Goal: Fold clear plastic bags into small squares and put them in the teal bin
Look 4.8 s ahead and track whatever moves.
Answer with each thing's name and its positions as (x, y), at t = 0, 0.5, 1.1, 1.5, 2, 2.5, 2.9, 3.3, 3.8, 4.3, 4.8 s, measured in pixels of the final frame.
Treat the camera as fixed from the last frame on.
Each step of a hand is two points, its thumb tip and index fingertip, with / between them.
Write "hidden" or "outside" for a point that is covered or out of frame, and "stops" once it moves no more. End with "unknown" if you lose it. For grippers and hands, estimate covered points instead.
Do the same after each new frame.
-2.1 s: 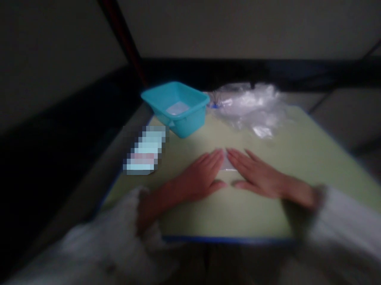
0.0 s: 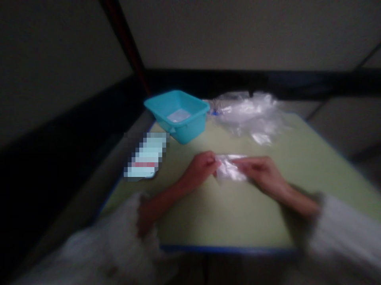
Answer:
folded clear plastic bag: (231, 168) (230, 165) (231, 163) (230, 163) (228, 167) (228, 165) (229, 164) (232, 160) (233, 160) (223, 142) (221, 101)
left hand: (221, 165)/(217, 167) (223, 168)/(224, 163) (224, 170)/(224, 151) (223, 171)/(224, 151) (225, 172)/(228, 159) (225, 172)/(227, 153) (226, 171)/(225, 151) (224, 170)/(218, 149) (221, 164)/(219, 154) (171, 126)/(170, 135) (178, 125)/(174, 131)
right hand: (237, 169)/(231, 163) (235, 167)/(230, 160) (235, 168)/(233, 151) (235, 168)/(232, 152) (235, 171)/(229, 159) (235, 172)/(230, 156) (234, 171)/(230, 156) (237, 166)/(234, 152) (238, 165)/(235, 151) (229, 143)/(226, 134) (225, 101)/(224, 89)

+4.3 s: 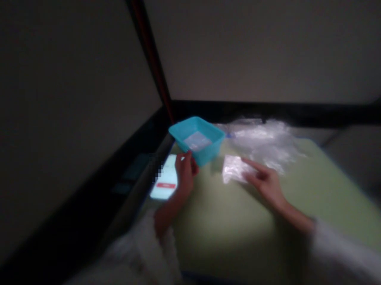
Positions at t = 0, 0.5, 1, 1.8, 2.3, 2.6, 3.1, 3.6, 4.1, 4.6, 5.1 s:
folded clear plastic bag: (237, 169) (237, 135) (237, 146) (236, 152) (236, 158) (236, 162) (235, 163) stops
teal plastic bin: (197, 139) (202, 138) (228, 150) (233, 156) (235, 157) stops
left hand: (192, 151)/(189, 158) (197, 151)/(193, 154) (208, 166)/(203, 164) (210, 169)/(205, 168) (212, 171)/(207, 170) stops
right hand: (243, 172)/(240, 161) (241, 135)/(240, 123) (245, 143)/(237, 134) (246, 147)/(234, 138) (241, 152)/(229, 129) (240, 165)/(221, 144) (241, 161)/(221, 147) (238, 163)/(230, 160) (240, 160)/(238, 164) (240, 163)/(237, 166) (240, 171)/(237, 175)

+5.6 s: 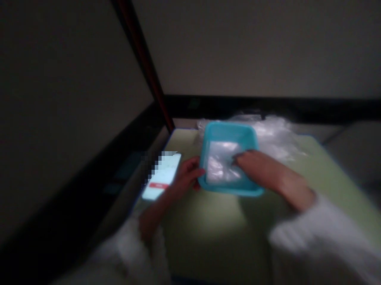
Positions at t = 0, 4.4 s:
folded clear plastic bag: (227, 162) (200, 141)
teal plastic bin: (230, 158) (198, 140)
left hand: (206, 172)/(205, 169) (198, 217)/(204, 219)
right hand: (241, 165)/(235, 168) outside

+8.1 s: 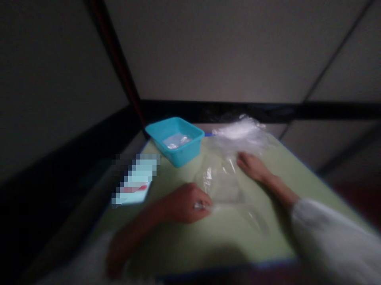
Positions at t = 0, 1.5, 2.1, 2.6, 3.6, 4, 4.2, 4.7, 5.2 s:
clear plastic bag: (225, 192) (217, 194) (218, 194) (218, 198) (219, 198) (219, 199) (220, 199) (217, 196) (215, 202)
left hand: (209, 214)/(210, 213) (212, 209)/(214, 184) (209, 198)/(209, 178) (221, 227)/(223, 190) (220, 220)/(223, 191) (221, 215)/(223, 189) (240, 208)/(245, 199) (237, 203)/(241, 200) (242, 229)/(251, 206)
right hand: (238, 161)/(238, 160) (248, 173)/(239, 161) (237, 177)/(238, 178) (231, 189)/(227, 175) (223, 184)/(220, 165) (227, 177)/(225, 163) (227, 176)/(224, 163) (235, 179)/(224, 167) (231, 181)/(223, 170)

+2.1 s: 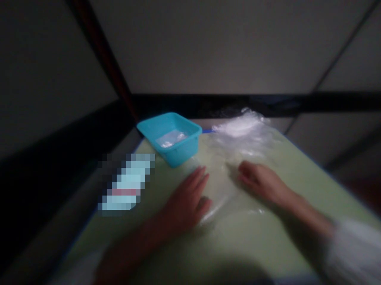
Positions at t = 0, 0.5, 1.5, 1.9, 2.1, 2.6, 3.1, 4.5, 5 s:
clear plastic bag: (218, 196) (218, 201) (220, 200) (220, 201) (221, 201) (218, 199) (215, 205) (222, 212) (221, 212)
left hand: (208, 201)/(208, 178) (223, 233)/(223, 192) (221, 225)/(224, 192) (222, 220)/(224, 191) (243, 213)/(248, 201) (240, 206)/(244, 202) (245, 236)/(255, 209) (220, 194)/(217, 174) (203, 182)/(200, 172)
right hand: (239, 177)/(240, 178) (233, 191)/(228, 175) (224, 185)/(221, 164) (228, 176)/(226, 161) (229, 176)/(224, 161) (237, 179)/(225, 166) (232, 182)/(224, 169) (226, 191)/(218, 171) (226, 190)/(221, 169)

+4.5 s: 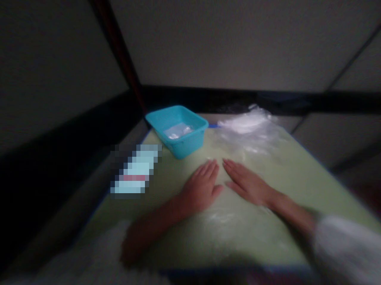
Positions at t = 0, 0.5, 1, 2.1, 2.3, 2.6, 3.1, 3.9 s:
clear plastic bag: (223, 203) (222, 204) (220, 204) (232, 200) (226, 208) (222, 206) (219, 200) (219, 199)
left hand: (222, 187)/(221, 168) (206, 174)/(204, 165) (198, 173)/(199, 178) (215, 263)/(221, 249) (223, 222)/(231, 219) (218, 204)/(224, 181) (214, 198)/(213, 168) (213, 198)/(213, 168)
right hand: (228, 185)/(222, 165) (228, 184)/(224, 164) (232, 186)/(226, 188) (233, 173)/(223, 161) (252, 157)/(241, 147) (243, 174)/(234, 177) (243, 196)/(256, 199) (236, 203)/(233, 196)

